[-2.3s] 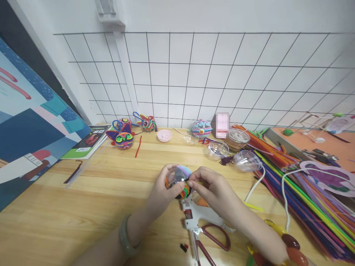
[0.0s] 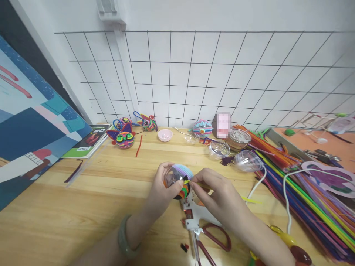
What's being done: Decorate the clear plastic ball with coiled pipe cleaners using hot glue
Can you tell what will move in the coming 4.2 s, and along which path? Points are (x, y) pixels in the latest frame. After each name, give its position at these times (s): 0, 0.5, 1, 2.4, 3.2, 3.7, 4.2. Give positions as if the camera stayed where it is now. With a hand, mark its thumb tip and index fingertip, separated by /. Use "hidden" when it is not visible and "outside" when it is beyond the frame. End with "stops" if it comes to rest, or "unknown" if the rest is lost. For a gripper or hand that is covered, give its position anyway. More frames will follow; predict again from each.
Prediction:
yellow pipe cleaner: (247, 199) (247, 209) (245, 216) (182, 178) stops
left hand: (183, 180)/(176, 167) (183, 179)/(174, 166) (181, 179)/(173, 166) (178, 175)/(170, 164) (178, 175)/(171, 165) (179, 175)/(172, 165) (177, 170)/(173, 165)
right hand: (195, 182)/(192, 188) (192, 182)/(191, 187) (192, 184)/(188, 188) (192, 190)/(180, 182) (192, 191)/(181, 182) (187, 190)/(183, 185) (187, 190)/(183, 183)

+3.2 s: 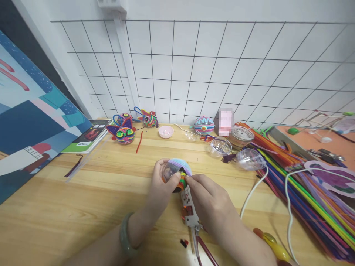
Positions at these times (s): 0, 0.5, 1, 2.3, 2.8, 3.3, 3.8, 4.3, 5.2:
clear plastic ball with coiled pipe cleaners: (176, 174) (178, 174) (179, 174) (147, 154) (150, 157) (157, 160) (164, 166) (164, 167) (164, 170)
yellow pipe cleaner: (184, 175) (184, 174) (183, 174) (189, 156) (195, 162) (205, 171) (211, 177) (221, 179) (223, 177)
red-handled scissors: (204, 246) (204, 246) (204, 246) (204, 248) (206, 247) (209, 245) (181, 189) (177, 188) (176, 185)
left hand: (179, 171)/(172, 162) (180, 172)/(173, 162) (178, 167)/(174, 162) (145, 146)/(147, 146) (145, 147)/(149, 147) (152, 151)/(153, 149) (162, 158)/(161, 155) (163, 160)/(160, 155) (164, 160)/(162, 158)
right hand: (193, 188)/(183, 179) (189, 187)/(184, 182) (189, 187)/(185, 180) (209, 234)/(213, 252) unknown

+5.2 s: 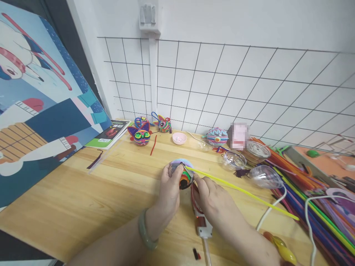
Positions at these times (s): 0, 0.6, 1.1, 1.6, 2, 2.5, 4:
clear plastic ball with coiled pipe cleaners: (182, 174) (182, 174) (181, 173) (182, 171) (183, 169) (194, 178) (190, 174)
yellow pipe cleaner: (239, 190) (247, 195) (257, 201) (245, 196) stops
red-handled scissors: (194, 190) (193, 188) (192, 186) (221, 173) (226, 185) (231, 184) (231, 184)
white hot glue gun: (203, 223) (203, 223) (203, 223) (203, 223) (203, 223) (203, 223) (205, 216)
right hand: (197, 187)/(193, 178) (194, 185)/(192, 178) (196, 185)/(192, 178) (220, 174)/(220, 172) (226, 187)/(226, 190) (214, 190)/(205, 183) (230, 227)/(211, 209)

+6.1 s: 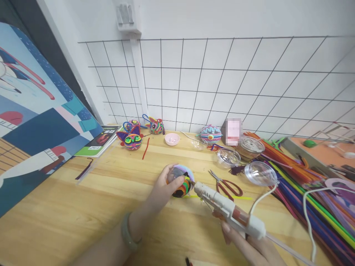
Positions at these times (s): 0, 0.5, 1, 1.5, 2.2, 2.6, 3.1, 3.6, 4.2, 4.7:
clear plastic ball with coiled pipe cleaners: (181, 181) (181, 181) (180, 181) (180, 180) (178, 177) (166, 165) (157, 160) (176, 175) (191, 202) (190, 205)
white hot glue gun: (229, 211) (228, 210) (228, 211) (228, 211) (235, 209) (203, 244) (196, 174) (190, 169) stops
left hand: (186, 176)/(180, 166) (185, 176)/(179, 165) (184, 176)/(179, 164) (183, 175)/(178, 164) (178, 170)/(175, 163) (161, 158)/(162, 156) (153, 155)/(152, 151) (171, 167)/(172, 160) (193, 195)/(196, 180) (195, 202)/(198, 184)
right hand: (222, 228)/(218, 218) (222, 229)/(217, 213) (224, 229)/(220, 215) (224, 228)/(218, 213) (228, 227)/(235, 245) (207, 250)/(196, 245) (202, 183)/(197, 177) (196, 178)/(191, 167) (197, 196)/(202, 196) (199, 208)/(204, 204)

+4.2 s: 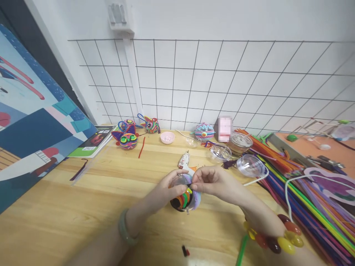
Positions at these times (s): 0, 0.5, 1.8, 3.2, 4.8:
left hand: (187, 188)/(190, 174) (189, 194)/(192, 178) (190, 196)/(191, 176) (183, 181)/(188, 170) (185, 197)/(181, 158)
right hand: (191, 187)/(196, 188) (192, 198)/(198, 196) (190, 200)/(199, 197) (189, 197)/(193, 186) (195, 187)/(183, 170)

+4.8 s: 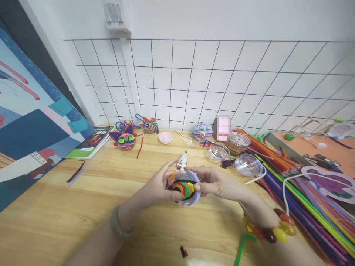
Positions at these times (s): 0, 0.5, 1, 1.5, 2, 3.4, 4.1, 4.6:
clear plastic ball with coiled pipe cleaners: (184, 188) (184, 183) (183, 181) (184, 178) (178, 175) (177, 181) (176, 178) (175, 178)
left hand: (182, 198)/(179, 158) (179, 187)/(173, 156) (177, 183)/(170, 153) (183, 186)/(170, 152) (184, 186)/(163, 154) (187, 191)/(164, 165) (180, 183)/(164, 164) (177, 182)/(165, 163)
right hand: (192, 187)/(181, 170) (194, 182)/(181, 166) (193, 179)/(184, 160) (192, 176)/(185, 160) (193, 179)/(182, 158) (192, 185)/(176, 165) (190, 182)/(177, 165) (189, 183)/(177, 166)

